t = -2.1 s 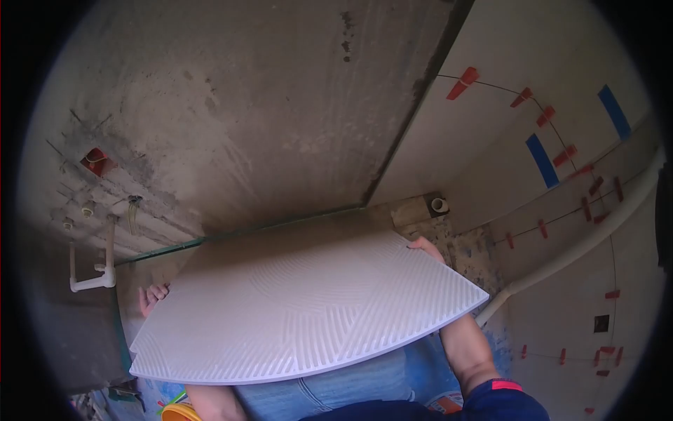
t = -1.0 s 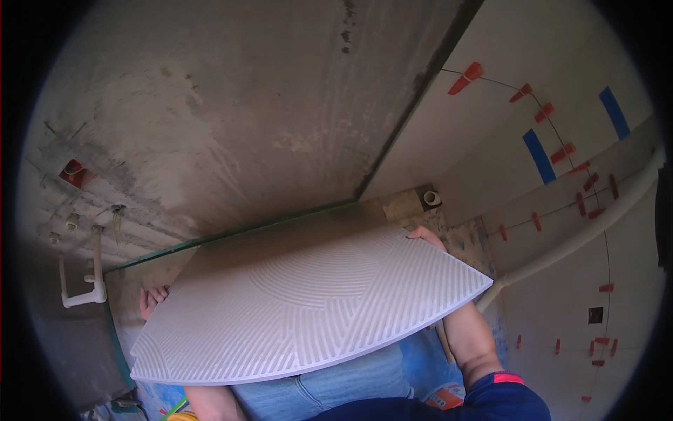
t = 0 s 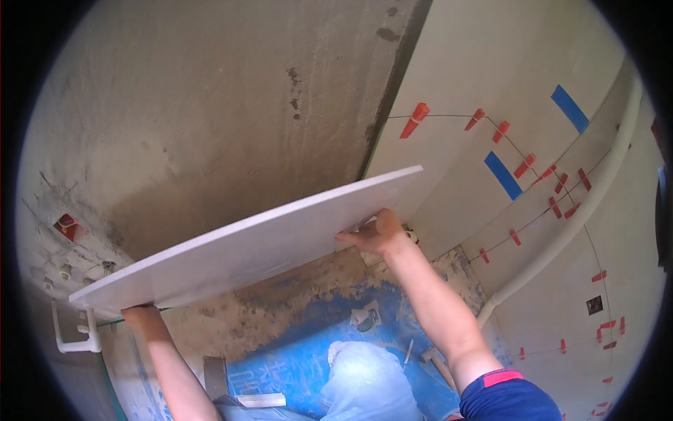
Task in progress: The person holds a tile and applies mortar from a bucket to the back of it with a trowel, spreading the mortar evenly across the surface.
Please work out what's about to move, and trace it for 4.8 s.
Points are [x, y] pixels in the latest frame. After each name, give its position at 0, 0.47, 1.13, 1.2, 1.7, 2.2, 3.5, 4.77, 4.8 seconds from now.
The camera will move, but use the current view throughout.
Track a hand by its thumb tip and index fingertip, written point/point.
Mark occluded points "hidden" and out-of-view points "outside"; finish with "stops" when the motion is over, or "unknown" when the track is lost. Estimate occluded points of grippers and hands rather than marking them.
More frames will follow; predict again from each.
large white tile: [252, 250] [226, 229] [215, 209] [223, 213] [224, 206] [217, 214] [218, 212] [227, 211] [226, 211]
left hand: [120, 294]/[123, 283] [138, 274]/[129, 274] [144, 255]/[143, 261] [150, 262]/[144, 268] [124, 268]/[134, 268] [130, 270]/[131, 271] [143, 266]/[149, 274] stops
right hand: [371, 199]/[353, 207] [292, 203]/[327, 145] [279, 148]/[300, 118] [259, 155]/[276, 126] [250, 167]/[267, 131] [253, 162]/[260, 125] [253, 159]/[269, 119] [260, 156]/[273, 130] [261, 156]/[273, 131]

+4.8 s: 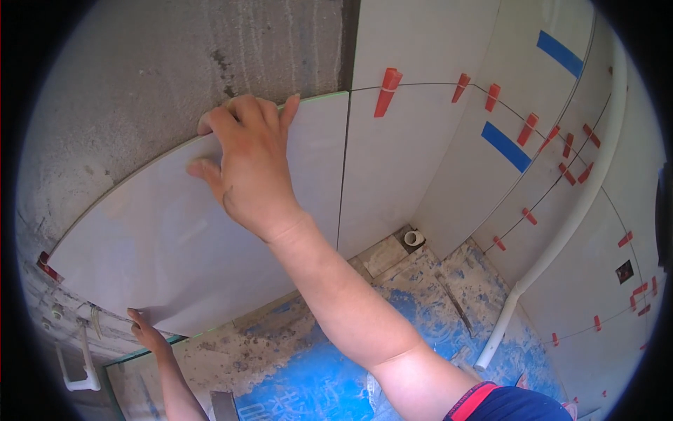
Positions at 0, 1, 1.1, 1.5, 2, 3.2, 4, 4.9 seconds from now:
large white tile: [200, 237] [201, 245] [187, 245] [248, 196] [192, 238] [198, 227] [209, 235] [167, 242]
left hand: [130, 308]/[139, 314] [128, 308]/[134, 314] [127, 308]/[135, 313] [123, 309]/[132, 315] [129, 309]/[137, 316] [133, 309]/[145, 316] [135, 300]/[146, 307] [146, 293]/[146, 311]
right hand: [206, 166]/[209, 133] [198, 156]/[207, 132] [195, 156]/[205, 131] [204, 149]/[203, 135] [203, 158]/[207, 134] [212, 156]/[214, 133] [222, 154]/[230, 115] [265, 121]/[290, 83]

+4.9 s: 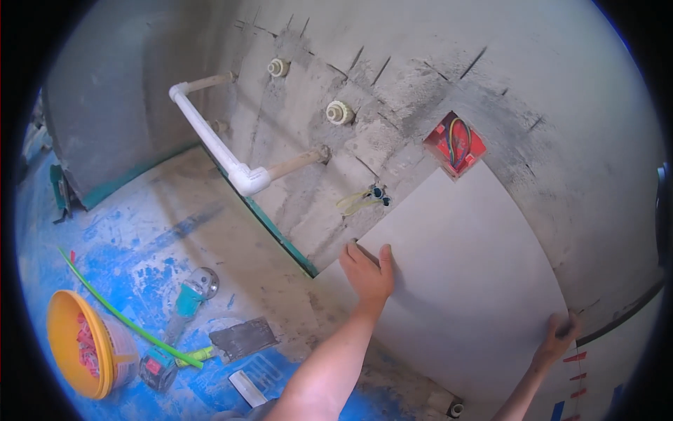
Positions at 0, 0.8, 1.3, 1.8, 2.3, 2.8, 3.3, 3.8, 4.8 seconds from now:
large white tile: [463, 274] [458, 282] [472, 299] [483, 315] [481, 318] [499, 317] [497, 316] [498, 320] hidden
left hand: [388, 247]/[352, 240] [394, 222]/[362, 226] unknown
right hand: [557, 316]/[572, 313] [546, 318]/[573, 308] outside outside outside outside outside outside outside

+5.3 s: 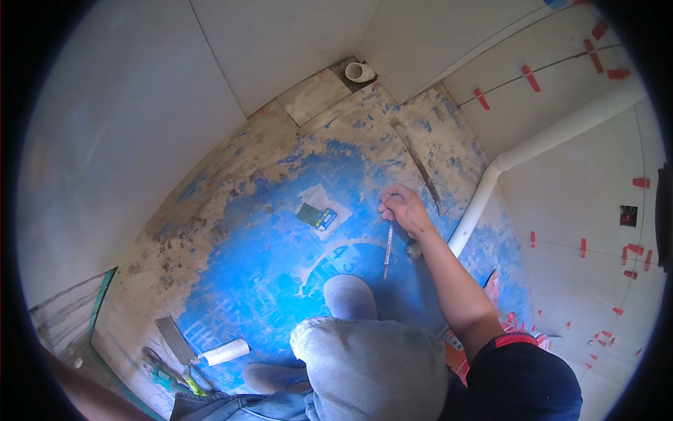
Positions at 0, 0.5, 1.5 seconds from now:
white marker pen: [388, 247] [369, 227] hidden
right hand: [386, 198]/[383, 196] [368, 236]/[373, 235] [153, 264]/[167, 255]

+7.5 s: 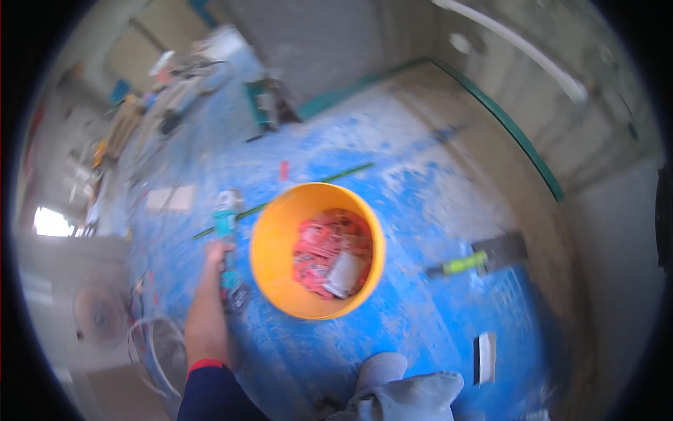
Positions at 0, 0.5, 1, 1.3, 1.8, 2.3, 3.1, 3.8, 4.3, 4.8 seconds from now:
large white tile: hidden [649, 268] [641, 262] [631, 267] [544, 323] [509, 338] [514, 327] [484, 324] stops
green-handled trowel: [486, 256] [486, 256] [486, 256] [486, 256] [442, 223] [412, 217] [475, 271] [507, 279] [544, 247] [508, 281]
yellow bucket of red clips: [318, 250] [307, 258] [271, 217] [289, 217] [289, 217] [289, 217] [289, 217] [289, 217] [265, 188] [270, 182]
teal angle grinder: [228, 247] [230, 283] [230, 283] [230, 283] [230, 283] [230, 283] [230, 283] [230, 283] [230, 283] [227, 257]
left hand: [222, 245]/[220, 244] [232, 240]/[238, 234] [222, 223]/[230, 213] [395, 252]/[395, 225] [411, 237]/[408, 224] [372, 239]/[362, 227] [439, 319]/[435, 297] [301, 335]/[294, 321] [263, 211]/[281, 211] [232, 286]/[243, 288]

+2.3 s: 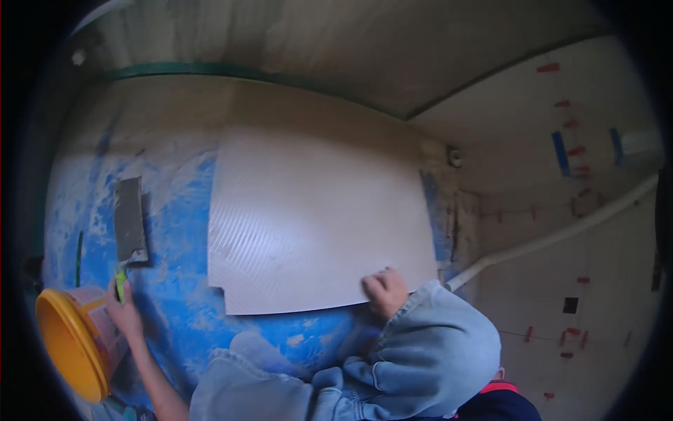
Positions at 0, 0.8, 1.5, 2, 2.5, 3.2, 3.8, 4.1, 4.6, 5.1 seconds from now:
large white tile: [321, 216] [308, 207] [248, 250] stops
green-handled trowel: [129, 229] [188, 221] [203, 204] [208, 136] [167, 226] [178, 213] [171, 234] [204, 218] [213, 237] [248, 222]
yellow bucket of red clips: [80, 342] [80, 342] [80, 342] [60, 334] [57, 326] stops
teal angle grinder: [131, 413] [131, 413] [131, 413] [131, 413] [117, 396] hidden hidden hidden hidden hidden
left hand: [125, 281]/[116, 277] [202, 293]/[182, 279] [163, 406]/[158, 398] [72, 352]/[80, 333] [140, 409]/[148, 399] [117, 381]/[116, 373] unknown
right hand: [372, 293]/[367, 281] [346, 285]/[342, 269] [225, 259]/[224, 260] [198, 196]/[204, 196] [185, 300]/[183, 289] [211, 323]/[213, 307] [216, 324]/[216, 311] [232, 313]/[236, 303] [263, 341]/[258, 334] [279, 327]/[272, 323]

